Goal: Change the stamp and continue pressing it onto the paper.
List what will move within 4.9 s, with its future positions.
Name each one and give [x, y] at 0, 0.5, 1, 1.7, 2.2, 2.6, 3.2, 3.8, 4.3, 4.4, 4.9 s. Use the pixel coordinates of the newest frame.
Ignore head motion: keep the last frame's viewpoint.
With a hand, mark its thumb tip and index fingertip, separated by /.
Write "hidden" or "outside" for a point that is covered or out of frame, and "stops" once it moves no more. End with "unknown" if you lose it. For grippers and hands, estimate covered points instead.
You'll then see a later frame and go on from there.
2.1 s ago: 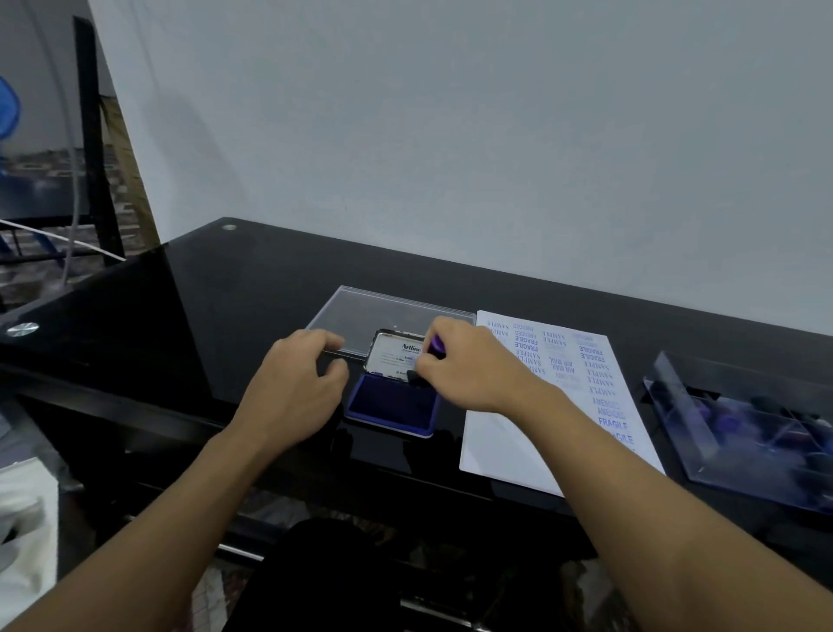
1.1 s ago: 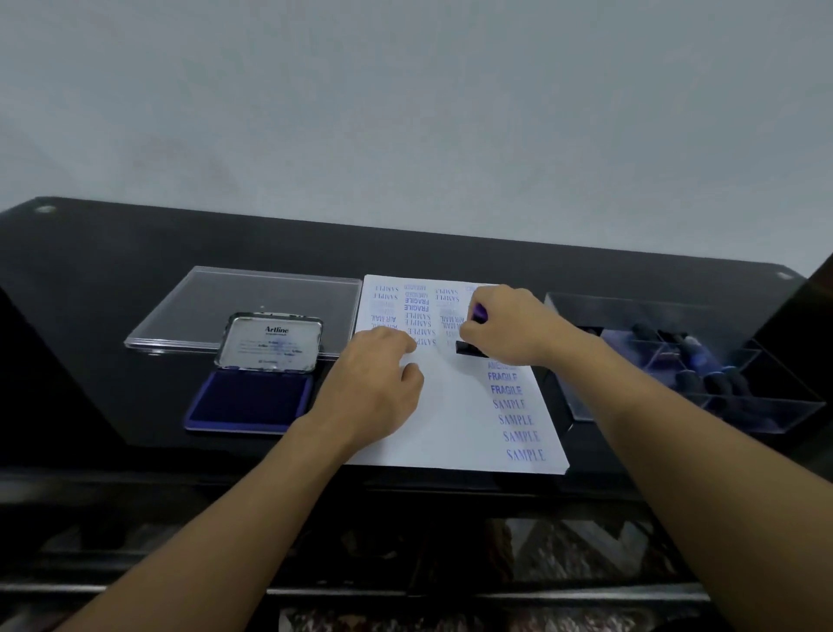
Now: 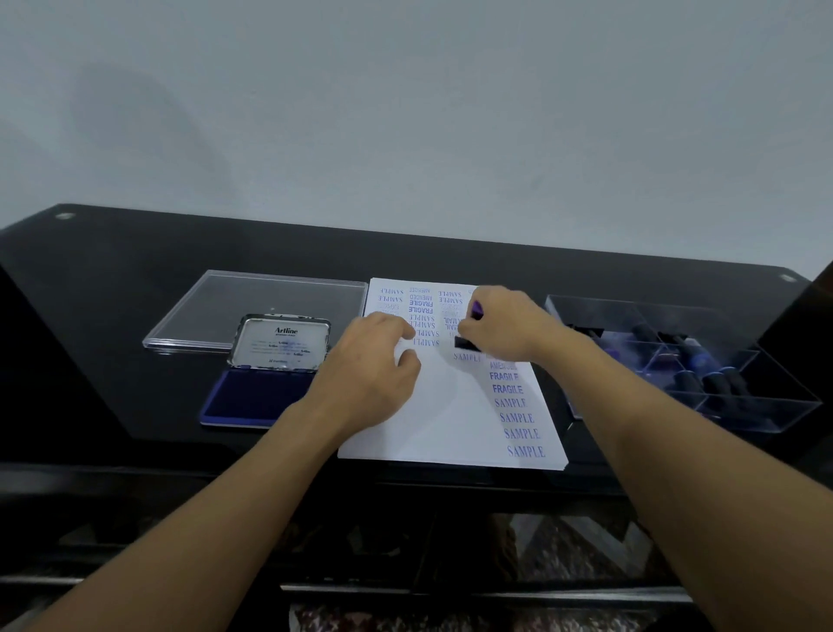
purple-handled rubber stamp: [471, 326] [455, 301] [269, 341] [243, 374] [249, 367] [375, 344] [484, 342] [465, 347] [465, 347] [466, 347] [492, 301]
left hand: [407, 344]/[412, 326] [324, 321]/[333, 308] [166, 383]/[175, 362] [175, 402]/[179, 382] [166, 390]/[176, 367] [279, 333]/[290, 310] [410, 368]/[414, 353] [407, 375]/[409, 363] [409, 368]/[414, 352] [407, 358]/[412, 342] [395, 334]/[402, 319]
right hand: [465, 322]/[475, 325] [444, 306]/[453, 301] [266, 360]/[278, 353] [241, 384]/[251, 372] [248, 376]/[258, 368] [373, 347]/[386, 344] [472, 346]/[485, 340] [457, 349]/[470, 345] [457, 349]/[469, 346] [458, 350]/[473, 346] [480, 294]/[491, 298]

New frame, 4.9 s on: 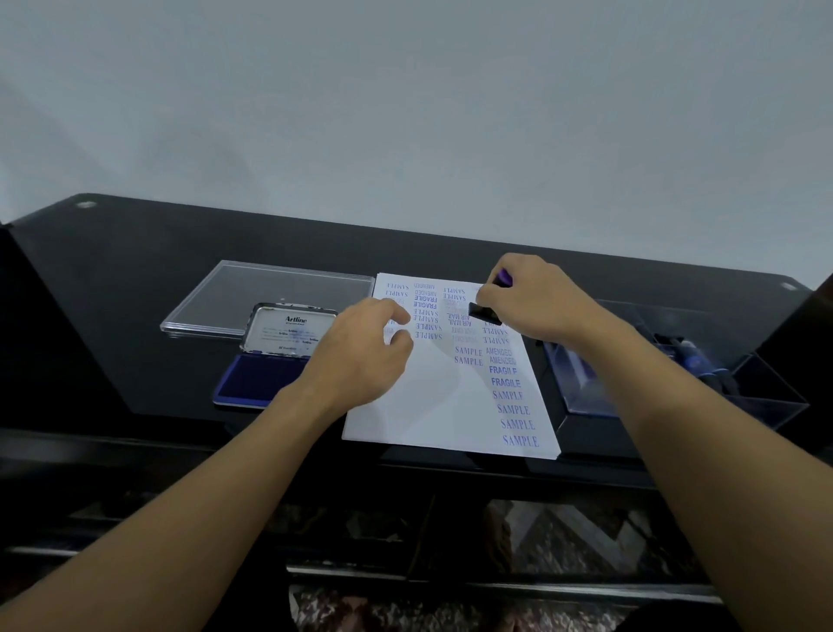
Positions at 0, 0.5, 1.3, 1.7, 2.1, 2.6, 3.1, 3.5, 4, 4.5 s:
purple-handled rubber stamp: [493, 296] [626, 283] [624, 353] [636, 352] stops
blue-handled rubber stamp: [682, 386] [682, 386] [682, 386] [682, 386] [687, 390] [694, 396] [683, 297] [433, 319] [250, 359] [251, 364]
left hand: [401, 325]/[407, 312] [524, 307]/[526, 293] [570, 315]/[569, 301] [604, 317]/[604, 300] [647, 362]/[646, 365] [644, 361]/[643, 364] [515, 315]/[516, 301] [286, 332]/[293, 322] [197, 385]/[201, 362] [198, 383]/[202, 360]
right hand: [482, 289]/[493, 294] [612, 277]/[617, 285] [610, 326]/[612, 329] [683, 310]/[669, 313] [685, 378]/[672, 364] [681, 378]/[684, 374] [673, 284]/[673, 293] [430, 311]/[429, 321] [243, 365]/[252, 358] [246, 367]/[251, 361]

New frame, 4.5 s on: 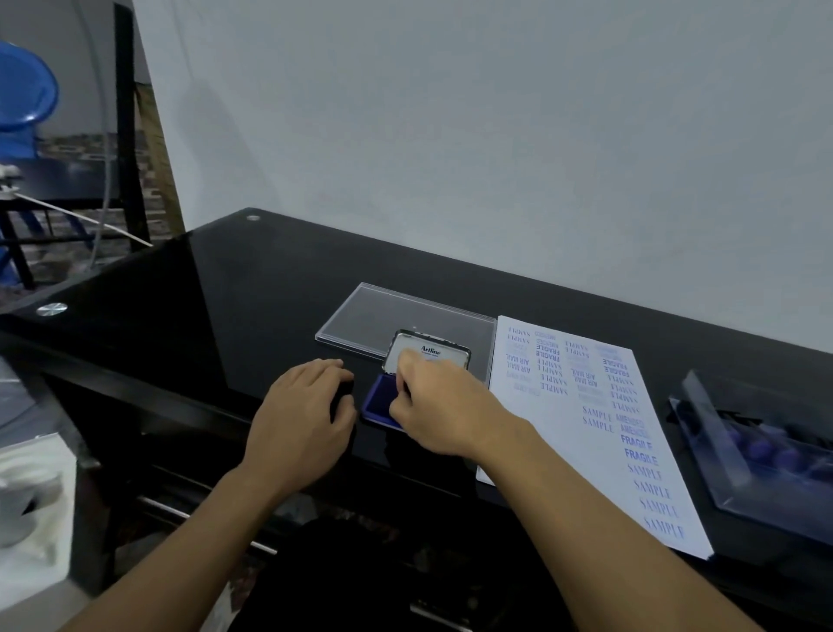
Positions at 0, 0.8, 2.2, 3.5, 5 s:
blue-handled rubber stamp: [405, 390] [585, 389] [604, 420] [434, 374] [606, 381]
left hand: [347, 395]/[351, 374] [481, 355]/[487, 343] [556, 425]/[560, 404] [340, 381]/[344, 369] [506, 366]/[512, 350]
right hand: [399, 391]/[406, 387] [580, 388]/[580, 391] [591, 417]/[601, 416] [425, 382]/[427, 381] [597, 378]/[597, 382]

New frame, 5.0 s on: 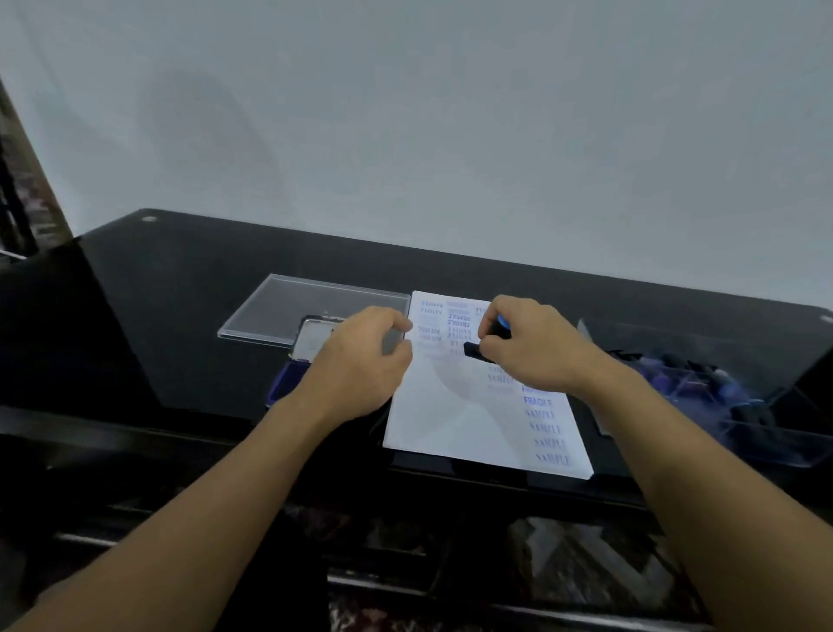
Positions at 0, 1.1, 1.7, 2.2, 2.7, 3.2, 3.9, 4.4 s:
blue-handled rubber stamp: [489, 336] [505, 382] [502, 383] [557, 328] [641, 335] [620, 401] [625, 417] [625, 417]
left hand: [403, 335]/[410, 320] [448, 396]/[453, 380] [450, 390]/[457, 374] [445, 351]/[450, 338] [540, 352]/[544, 339] [565, 386]/[561, 374] [663, 351]/[665, 339] [705, 389]/[698, 385]
right hand: [486, 335]/[487, 339] [497, 384]/[504, 380] [498, 387]/[505, 382] [546, 320]/[549, 329] [636, 329]/[641, 331] [618, 389]/[628, 389] [744, 360]/[733, 372] [741, 412]/[746, 409]

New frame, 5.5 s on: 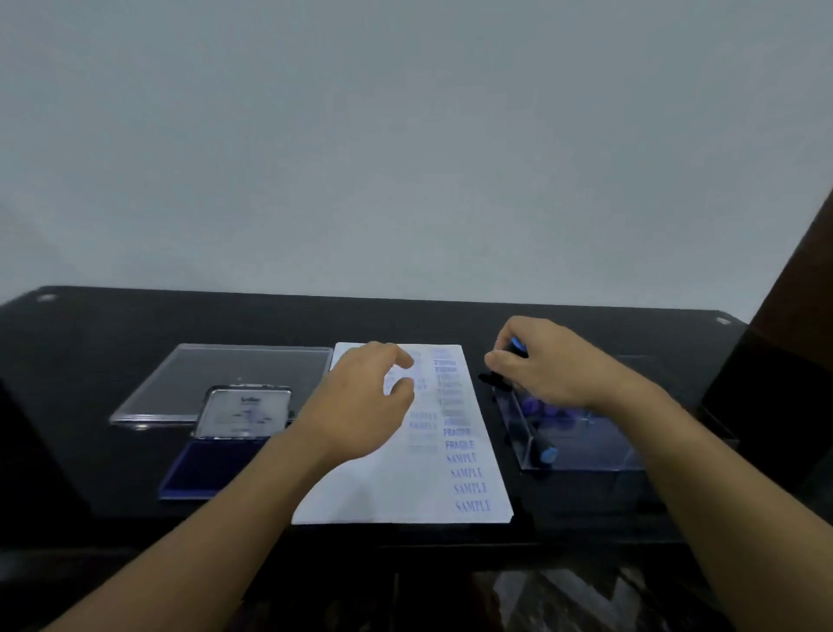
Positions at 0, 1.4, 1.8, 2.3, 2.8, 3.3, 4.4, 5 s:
blue-handled rubber stamp: [505, 364] [213, 445] [217, 439] [412, 409] [422, 440] [414, 448] [386, 396] [213, 446]
left hand: [397, 372]/[404, 355] [136, 479]/[148, 454] [125, 462]/[142, 439] [327, 404]/[333, 378] [364, 457]/[369, 436] [364, 455]/[371, 431] [275, 422]/[286, 404] [132, 482]/[139, 458]
right hand: [481, 352]/[492, 361] [212, 454]/[215, 445] [220, 445]/[219, 440] [410, 410]/[413, 410] [414, 441]/[422, 437] [411, 447]/[420, 443] [381, 394]/[385, 399] [214, 450]/[217, 448]

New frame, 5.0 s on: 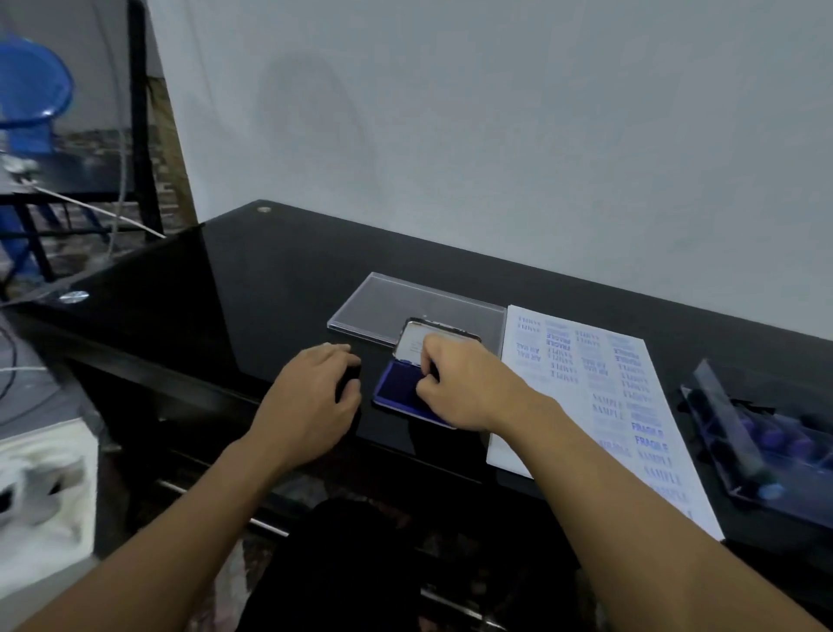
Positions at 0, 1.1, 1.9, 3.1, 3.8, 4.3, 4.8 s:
blue-handled rubber stamp: [432, 373] [532, 376] [638, 446] [622, 448] [782, 403] [812, 478] [807, 497]
left hand: [352, 382]/[354, 363] [432, 350]/[442, 332] [564, 428]/[566, 411] [566, 422]/[571, 402] [673, 402]/[674, 381] [755, 417]/[754, 395] [747, 413]/[749, 395]
right hand: [426, 376]/[429, 376] [528, 375]/[528, 376] [622, 446]/[631, 442] [609, 444]/[623, 443] [770, 400]/[764, 404] [794, 449]/[817, 448] [810, 440]/[804, 452]

